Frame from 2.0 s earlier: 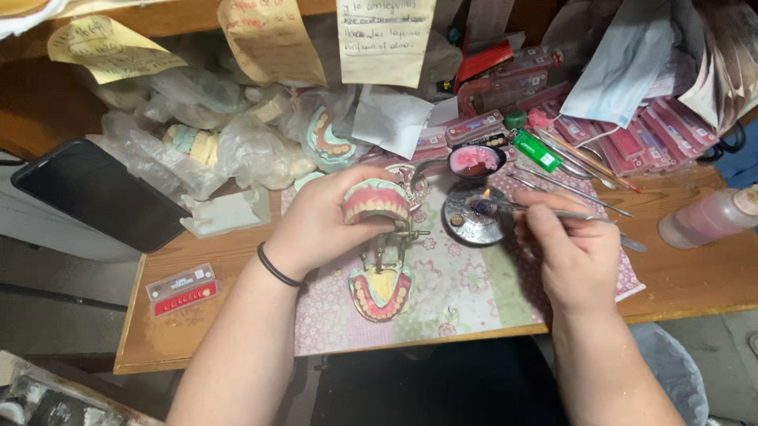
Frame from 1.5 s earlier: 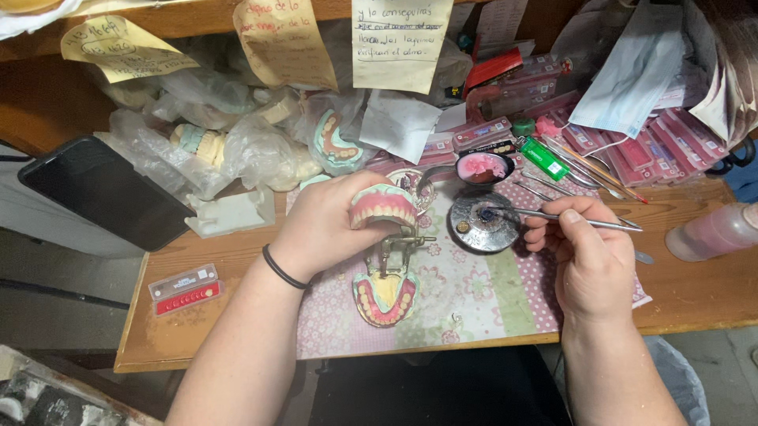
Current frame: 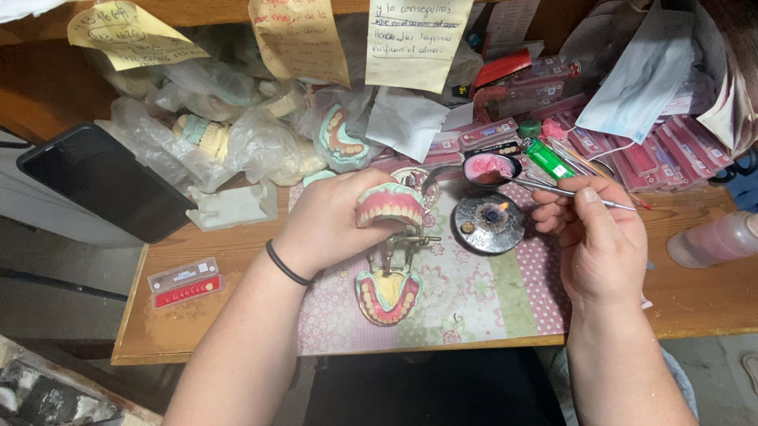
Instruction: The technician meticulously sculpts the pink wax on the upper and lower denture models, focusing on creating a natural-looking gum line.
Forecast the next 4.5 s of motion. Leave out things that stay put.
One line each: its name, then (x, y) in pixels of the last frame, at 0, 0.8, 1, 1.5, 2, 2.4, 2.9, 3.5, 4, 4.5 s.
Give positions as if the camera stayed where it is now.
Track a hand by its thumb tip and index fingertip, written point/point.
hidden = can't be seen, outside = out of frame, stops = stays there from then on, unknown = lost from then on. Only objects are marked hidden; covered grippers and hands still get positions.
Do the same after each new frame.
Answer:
metal wax spatula: (566, 193) (486, 285) (482, 301) (482, 318) (557, 240) (575, 192) (572, 220) (479, 315) (484, 319) (488, 310)
right hand: (581, 187)/(564, 183) (508, 286)/(492, 280) (497, 309)/(481, 302) (496, 325)/(478, 320) (579, 244)/(559, 241) (589, 184)/(567, 183) (600, 219)/(576, 213) (495, 325)/(474, 315) (499, 326)/(478, 321) (510, 323)/(488, 315)

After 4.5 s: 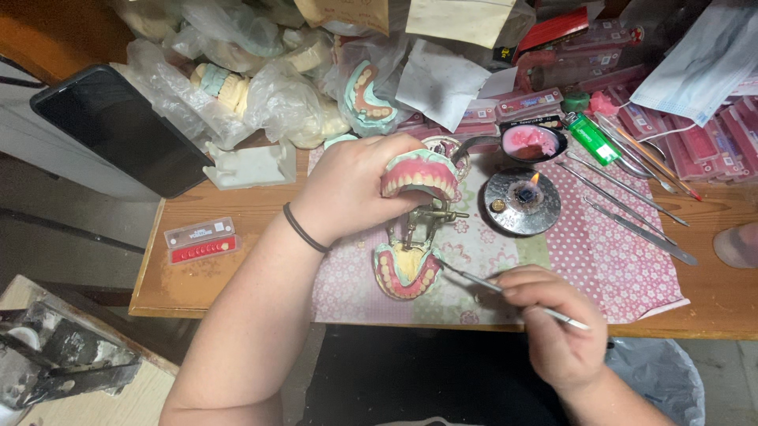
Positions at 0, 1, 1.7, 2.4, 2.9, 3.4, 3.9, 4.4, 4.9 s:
metal wax spatula: (512, 295) (620, 203) (501, 305) (508, 303) (537, 281) (625, 180) (577, 242) (504, 300) (504, 310)
right hand: (535, 310)/(511, 300) (650, 201)/(619, 197) (516, 317)/(493, 302) (527, 313)/(503, 305) (556, 293)/(537, 283) (651, 169)/(618, 170) (618, 242)/(583, 235) (521, 314)/(498, 300) (522, 323)/(499, 313)

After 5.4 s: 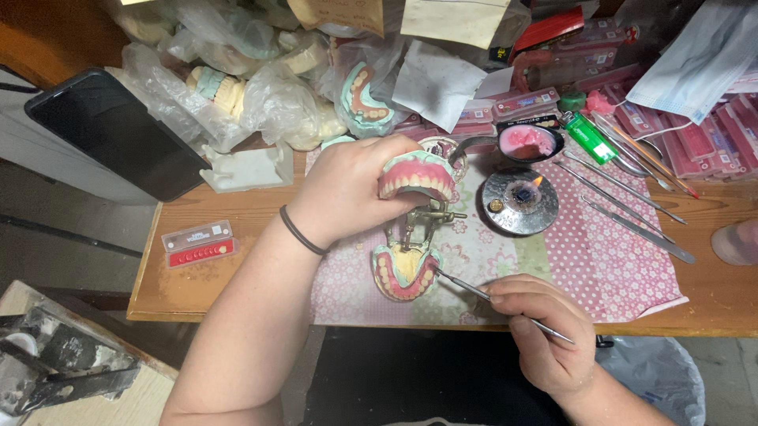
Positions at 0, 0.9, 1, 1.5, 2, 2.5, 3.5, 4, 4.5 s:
metal wax spatula: (503, 305) (552, 277) (620, 208) (621, 178) (513, 290) (502, 304) (508, 299) (607, 223) (511, 293)
right hand: (520, 318)/(498, 305) (575, 276)/(551, 270) (660, 209)/(628, 205) (650, 167)/(613, 168) (538, 299)/(510, 288) (518, 315)/(495, 301) (527, 310)/(504, 298) (634, 216)/(603, 214) (533, 307)/(510, 293)

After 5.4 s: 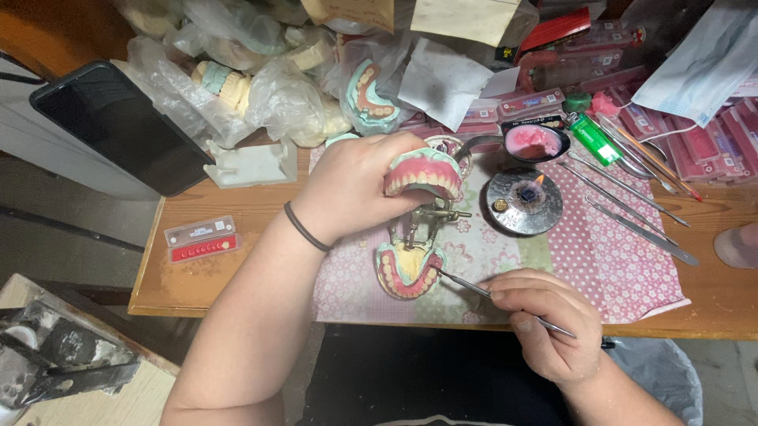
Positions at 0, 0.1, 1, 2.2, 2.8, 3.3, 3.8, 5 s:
metal wax spatula: (505, 303) (506, 303) (561, 273) (637, 225) (605, 236) stops
left hand: (430, 200)/(424, 150) (431, 200)/(425, 149) (434, 201)/(427, 152) (424, 191)/(423, 145) (427, 208)/(430, 134) (253, 137)/(241, 157) (362, 246)/(364, 240) (416, 347)/(409, 335)
right hand: (522, 317)/(498, 301) (525, 316)/(499, 304) (587, 282)/(562, 275) (632, 237)/(637, 226) (613, 239)/(610, 228) (664, 245)/(652, 228) (656, 247)/(655, 219) (421, 332)/(413, 341)

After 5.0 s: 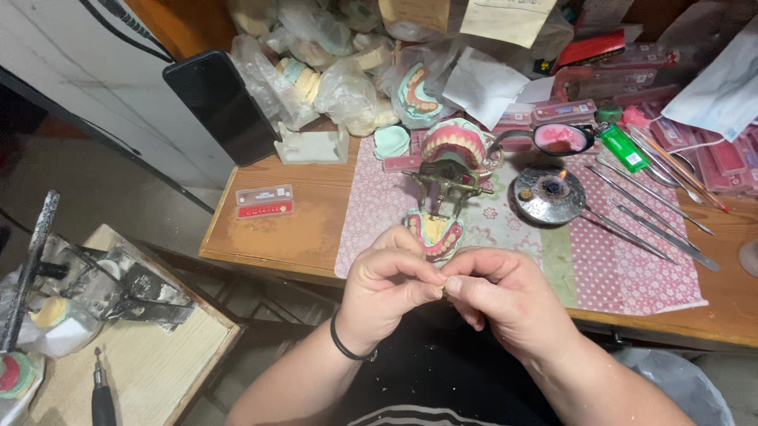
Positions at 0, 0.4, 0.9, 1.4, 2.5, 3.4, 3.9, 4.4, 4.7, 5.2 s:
small artificial tooth: (443, 285) (457, 281) (460, 269) (458, 243) hidden hidden hidden hidden hidden hidden
left hand: (442, 289)/(437, 279) (453, 285)/(451, 277) (463, 280)/(446, 269) (468, 257)/(439, 241) (455, 192)/(473, 115) (457, 185)/(473, 117) (460, 181)/(474, 119) stops
right hand: (447, 281)/(439, 290) (460, 294)/(470, 287) (479, 288)/(464, 265) (467, 262)/(462, 250) (462, 236)/(448, 230) (465, 237)/(451, 233) (465, 235)/(452, 230) (461, 239)/(451, 234) stops

